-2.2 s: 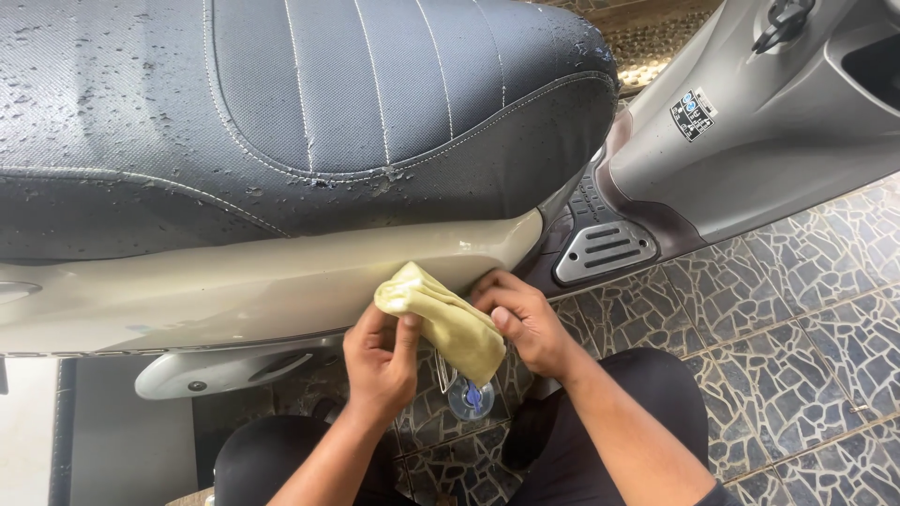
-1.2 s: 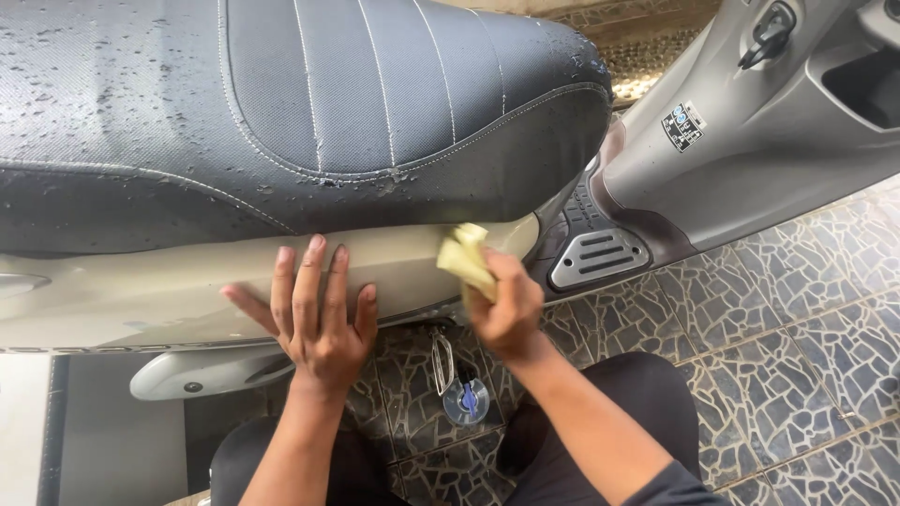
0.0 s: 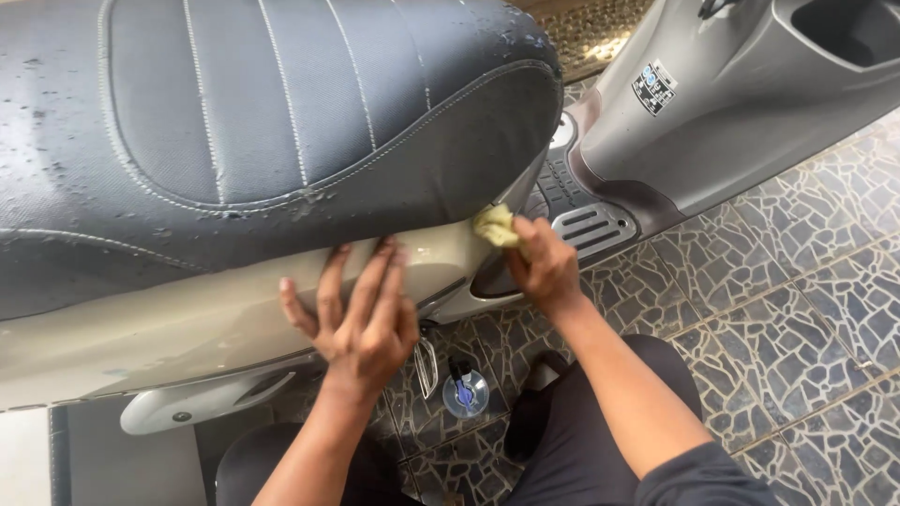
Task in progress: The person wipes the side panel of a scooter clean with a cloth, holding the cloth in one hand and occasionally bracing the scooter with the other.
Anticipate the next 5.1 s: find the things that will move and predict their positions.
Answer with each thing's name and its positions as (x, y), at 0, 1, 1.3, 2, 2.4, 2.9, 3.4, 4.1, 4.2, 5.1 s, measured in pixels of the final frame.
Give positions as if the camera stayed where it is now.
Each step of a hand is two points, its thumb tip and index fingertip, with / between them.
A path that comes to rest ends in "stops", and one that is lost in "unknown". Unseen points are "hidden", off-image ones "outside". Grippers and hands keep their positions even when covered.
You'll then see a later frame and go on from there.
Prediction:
yellow cloth: (496, 228) (530, 207) (553, 188) (530, 222) (545, 193) (533, 216) (520, 230) (518, 232) (514, 250) (524, 223)
left hand: (391, 284)/(400, 248) (470, 264)/(480, 228) (466, 265)/(479, 231) (470, 263)/(482, 228) (469, 262)/(481, 227) (474, 266)/(485, 230) (472, 265)/(482, 232) (469, 265)/(482, 231) (470, 265)/(483, 232) (468, 270)/(489, 232)
right hand: (500, 238)/(509, 220) (517, 190)/(523, 188) (549, 175)/(558, 178) (517, 202)/(528, 194) (544, 171)/(553, 168) (524, 204)/(537, 187) (507, 222)/(520, 204) (504, 226)/(522, 222) (502, 243)/(516, 242) (512, 218)/(524, 213)

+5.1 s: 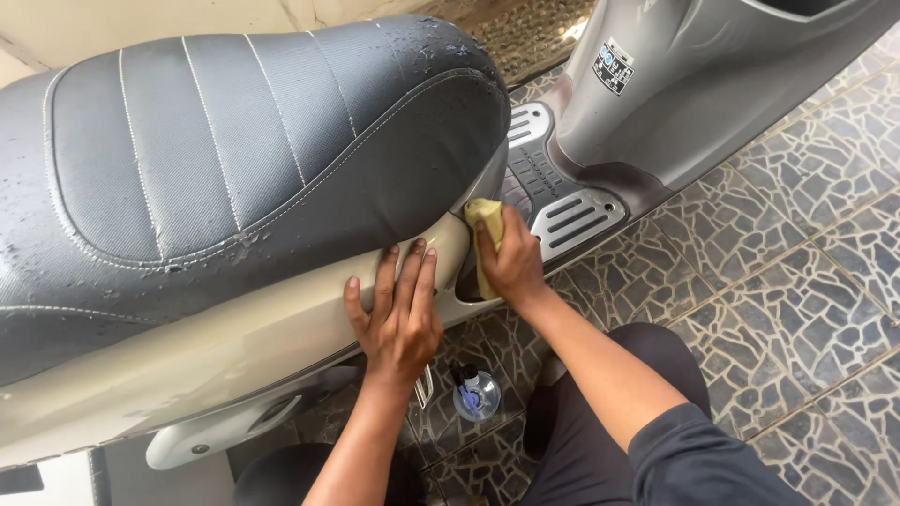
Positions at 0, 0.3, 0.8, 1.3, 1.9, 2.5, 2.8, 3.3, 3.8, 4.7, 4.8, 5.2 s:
yellow cloth: (487, 229) (452, 274) (476, 228) (466, 231) (436, 288) (432, 268) (440, 278) (440, 262) (422, 289) (451, 254) (445, 284) (439, 297)
left hand: (415, 287)/(431, 247) (413, 290)/(422, 247) (413, 284)/(411, 248) (401, 288)/(399, 255) (382, 289)/(384, 262) (378, 289)/(377, 262) (376, 290)/(371, 262) (376, 290)/(369, 261) (376, 288)/(369, 261) (381, 290)/(384, 265) (381, 288)/(388, 263) (387, 286)/(394, 257)
right hand: (473, 225)/(487, 218) (436, 274)/(446, 257) (465, 229)/(473, 208) (455, 229)/(460, 209) (413, 289)/(416, 264) (414, 263)/(417, 247) (424, 270)/(423, 257) (422, 254)/(424, 243) (406, 285)/(404, 268) (434, 250)/(440, 236) (424, 279)/(426, 264) (408, 281)/(431, 283)

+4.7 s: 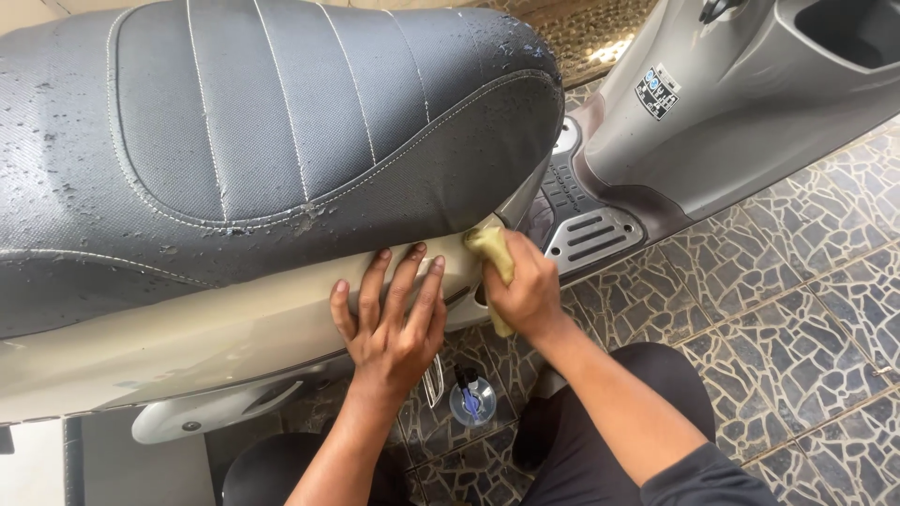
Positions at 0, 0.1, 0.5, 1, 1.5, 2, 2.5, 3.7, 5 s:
yellow cloth: (495, 256) (485, 286) (482, 298) (484, 306) (491, 293) (502, 279) (506, 272) (495, 303) (504, 281)
left hand: (431, 284)/(438, 259) (430, 282)/(442, 258) (435, 281)/(446, 253) (442, 283)/(457, 245) (435, 284)/(456, 247) (441, 283)/(458, 249) (449, 275)/(458, 248) (458, 274)/(464, 254) (467, 280)/(467, 258)
right hand: (478, 249)/(486, 236) (464, 278)/(468, 262) (454, 279)/(474, 283) (453, 285)/(474, 298) (461, 263)/(478, 272) (480, 247)/(493, 259) (487, 239)/(495, 251) (470, 273)/(479, 285) (483, 261)/(500, 272)

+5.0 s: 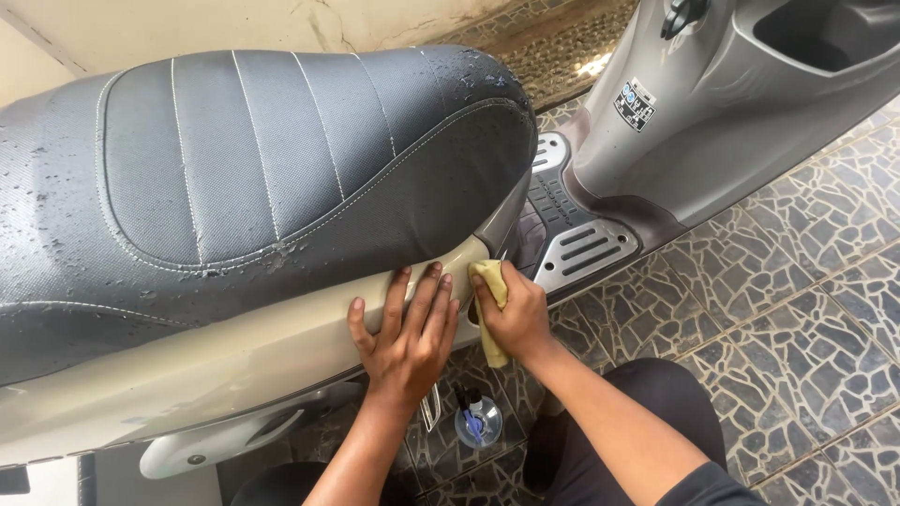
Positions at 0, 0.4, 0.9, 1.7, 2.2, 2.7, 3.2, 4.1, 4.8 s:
yellow cloth: (491, 295) (510, 275) (495, 250) (469, 313) (503, 261) (503, 265) (493, 298) (479, 308) (488, 290)
left hand: (450, 297)/(448, 275) (451, 297)/(450, 274) (452, 299)/(451, 276) (434, 303)/(451, 269) (436, 305)/(450, 270) (434, 307)/(450, 270) (432, 304)/(448, 269) stops
right hand: (469, 276)/(487, 286) (496, 257)/(508, 259) (487, 254)/(498, 239) (444, 308)/(457, 303) (484, 253)/(496, 248) (488, 255)/(497, 254) (468, 283)/(476, 279) (452, 299)/(467, 292) (472, 290)/(485, 283)

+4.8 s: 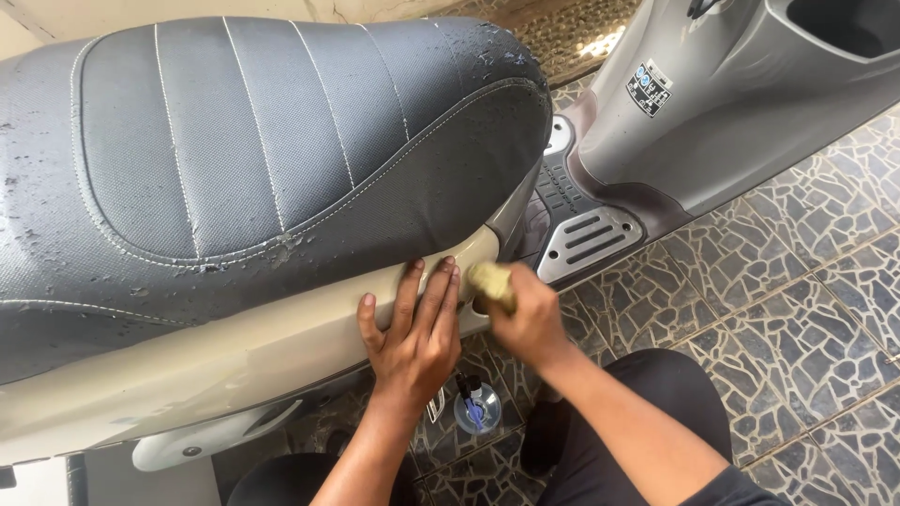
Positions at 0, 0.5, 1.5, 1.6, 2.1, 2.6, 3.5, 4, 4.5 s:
yellow cloth: (494, 287) (512, 300) (512, 303) (488, 337) (491, 317) (522, 273) (521, 275) (519, 293) (496, 325)
left hand: (441, 299)/(455, 267) (455, 295)/(459, 271) (446, 303)/(458, 274) (454, 304)/(461, 271) (441, 308)/(463, 272) (449, 304)/(465, 274) stops
right hand: (477, 287)/(491, 280) (496, 255)/(508, 271) (493, 257)/(501, 270) (456, 310)/(475, 314) (462, 304)/(478, 290) (499, 251)/(518, 245) (501, 251)/(511, 242) (493, 255)/(503, 259) (466, 292)/(475, 289)

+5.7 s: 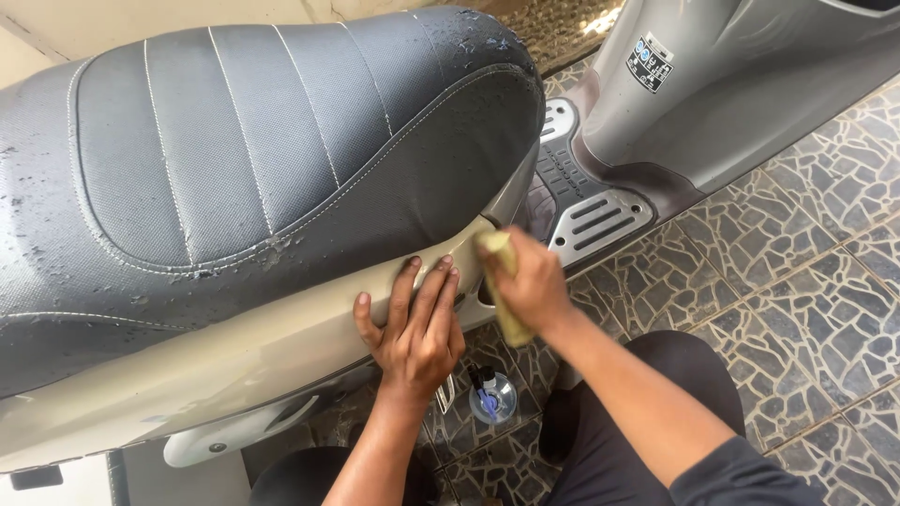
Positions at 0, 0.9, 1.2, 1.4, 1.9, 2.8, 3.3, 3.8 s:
yellow cloth: (503, 278) (489, 303) (505, 279) (485, 307) (497, 283) (508, 260) (438, 318) (360, 317)
left hand: (434, 296)/(457, 266) (440, 297)/(460, 270) (439, 297)/(457, 271) (435, 297)/(458, 266) (431, 300)/(449, 266) (426, 307)/(433, 274) (345, 337)/(330, 306) (310, 356)/(262, 329)
right hand: (476, 250)/(487, 246) (459, 288)/(467, 275) (489, 247)/(494, 246) (455, 286)/(462, 282) (464, 259)/(479, 258) (472, 228)/(494, 227) (411, 299)/(411, 279) (355, 319)/(360, 303)

